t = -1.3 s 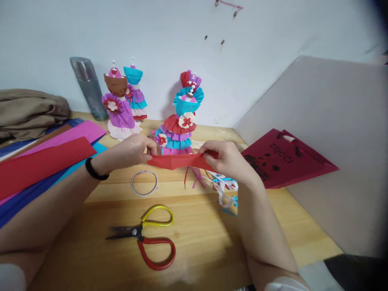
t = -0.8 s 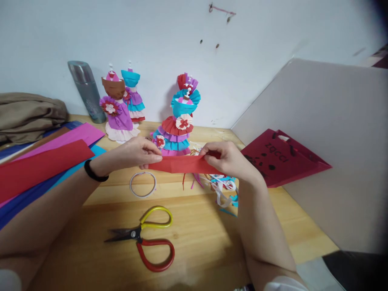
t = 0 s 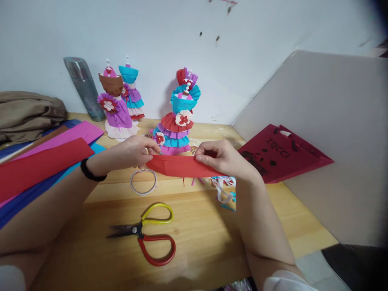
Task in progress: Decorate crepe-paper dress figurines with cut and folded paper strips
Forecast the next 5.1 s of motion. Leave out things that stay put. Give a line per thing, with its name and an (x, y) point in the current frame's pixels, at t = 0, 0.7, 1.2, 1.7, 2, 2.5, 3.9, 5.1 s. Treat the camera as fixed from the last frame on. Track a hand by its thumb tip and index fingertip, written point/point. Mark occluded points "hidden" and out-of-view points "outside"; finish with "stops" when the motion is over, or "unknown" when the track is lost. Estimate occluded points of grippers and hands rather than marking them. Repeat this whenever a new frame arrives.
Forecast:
red crepe-paper strip: (184, 167) (169, 184) (173, 183) (169, 178) (170, 177) (170, 185) (190, 164) (136, 182)
left hand: (151, 157)/(159, 157) (171, 176)/(167, 180) (171, 175)/(162, 180) (161, 167)/(152, 170) (161, 167)/(154, 171) (167, 177)/(161, 179) (188, 167)/(178, 178) (150, 184)/(146, 188)
right hand: (195, 157)/(200, 164) (181, 170)/(185, 174) (182, 168)/(175, 157) (181, 166)/(186, 172) (181, 166)/(187, 169) (179, 165)/(179, 167) (195, 147)/(190, 136) (156, 249)/(147, 240)

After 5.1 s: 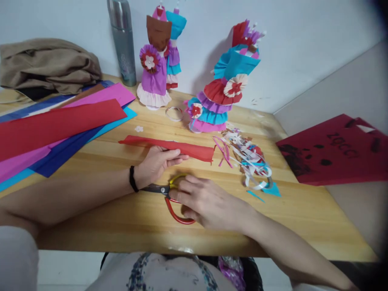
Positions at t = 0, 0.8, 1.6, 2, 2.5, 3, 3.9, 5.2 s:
red crepe-paper strip: (170, 146) (168, 143) (169, 139) (168, 140) (168, 142) (167, 144) (164, 143) (163, 142)
scissors with red and yellow handles: (169, 192) (181, 209) (219, 157) (216, 158) (213, 159) (210, 161) (206, 164) (204, 163)
left hand: (184, 150)/(180, 154) (182, 146)/(178, 149) (183, 143)/(179, 152) (186, 147)/(182, 153) (187, 149)/(185, 154) (191, 155)/(186, 159) (190, 159)/(194, 160) (189, 157)/(190, 165)
right hand: (183, 209)/(174, 200) (195, 206)/(181, 204) (214, 169)/(210, 154) (209, 170)/(209, 154) (209, 171)/(205, 156) (206, 171)/(203, 158) (200, 173)/(196, 159) (199, 168)/(196, 159)

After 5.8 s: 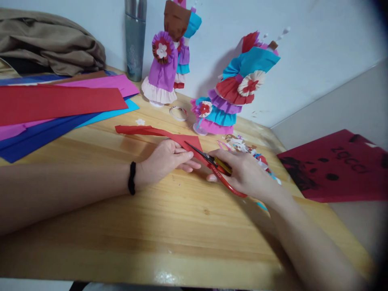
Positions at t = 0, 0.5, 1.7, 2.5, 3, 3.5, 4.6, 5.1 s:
red crepe-paper strip: (167, 135) (167, 135) (175, 136) (178, 134) (186, 137) (186, 134) stops
scissors with red and yellow handles: (215, 162) (214, 162) (198, 198) (190, 190) stops
left hand: (195, 154)/(198, 162) (196, 155)/(199, 163) (201, 151)/(199, 159) (201, 145)/(197, 154) (199, 138)/(193, 150) (186, 132)/(190, 144) (185, 131)/(190, 143) (189, 128)/(191, 143)
right hand: (204, 174)/(204, 160) (203, 174)/(205, 162) (204, 204)/(191, 197) (213, 162)/(217, 124) (211, 152)/(215, 136) (223, 148)/(230, 134) (245, 135)/(242, 136) (229, 154)/(227, 122)

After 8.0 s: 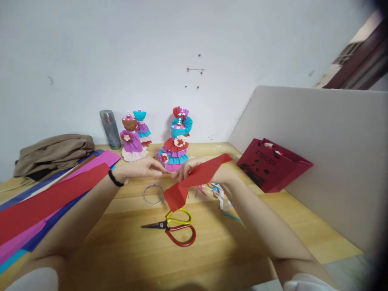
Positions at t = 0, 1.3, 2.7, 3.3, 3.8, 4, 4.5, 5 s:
red crepe-paper strip: (197, 175) (174, 183) (182, 131) (185, 131) (181, 150) (179, 152) (176, 158) (154, 175)
right hand: (186, 185)/(187, 182) (180, 177)/(188, 178) (194, 129)/(192, 131) (198, 131)/(195, 132) (193, 145)/(193, 149) (191, 147)/(192, 153) (188, 153)/(190, 161) (184, 150)/(184, 154)

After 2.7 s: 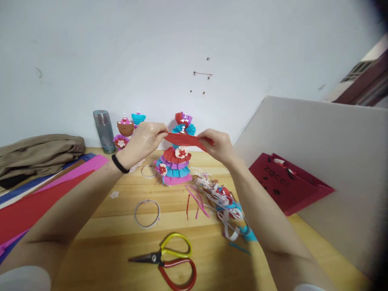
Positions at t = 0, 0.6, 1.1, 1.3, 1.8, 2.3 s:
red crepe-paper strip: (185, 141) (188, 142) (183, 165) (180, 168) (176, 175) (147, 197)
left hand: (166, 133)/(168, 137) (171, 136)/(173, 140) (159, 150)/(160, 152) (158, 156)/(156, 158) (155, 159)/(151, 161) (129, 178)/(123, 182)
right hand: (199, 140)/(196, 142) (203, 142)/(199, 143) (198, 160)/(197, 164) (196, 163)/(196, 169) (191, 170)/(193, 178) (187, 166)/(187, 171)

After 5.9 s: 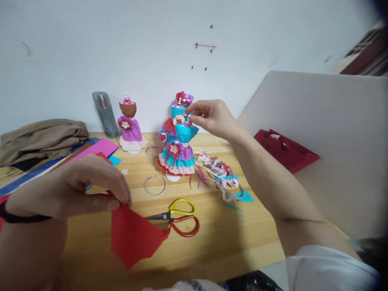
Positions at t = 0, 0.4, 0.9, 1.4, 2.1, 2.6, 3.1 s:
red crepe-paper strip: (133, 236) (160, 220) (187, 166) (196, 145) (194, 140) (195, 143) (195, 149)
left hand: (123, 200)/(129, 209) (150, 188)/(161, 196) (172, 144)/(167, 152) (176, 132)/(173, 137) (175, 128)/(173, 130) (174, 132)/(175, 131) (176, 134)/(161, 146)
right hand: (189, 119)/(184, 116) (199, 120)/(194, 113) (200, 170)/(201, 171) (210, 140)/(210, 146) (208, 135)/(207, 139) (210, 138)/(210, 144) (208, 140)/(211, 148)

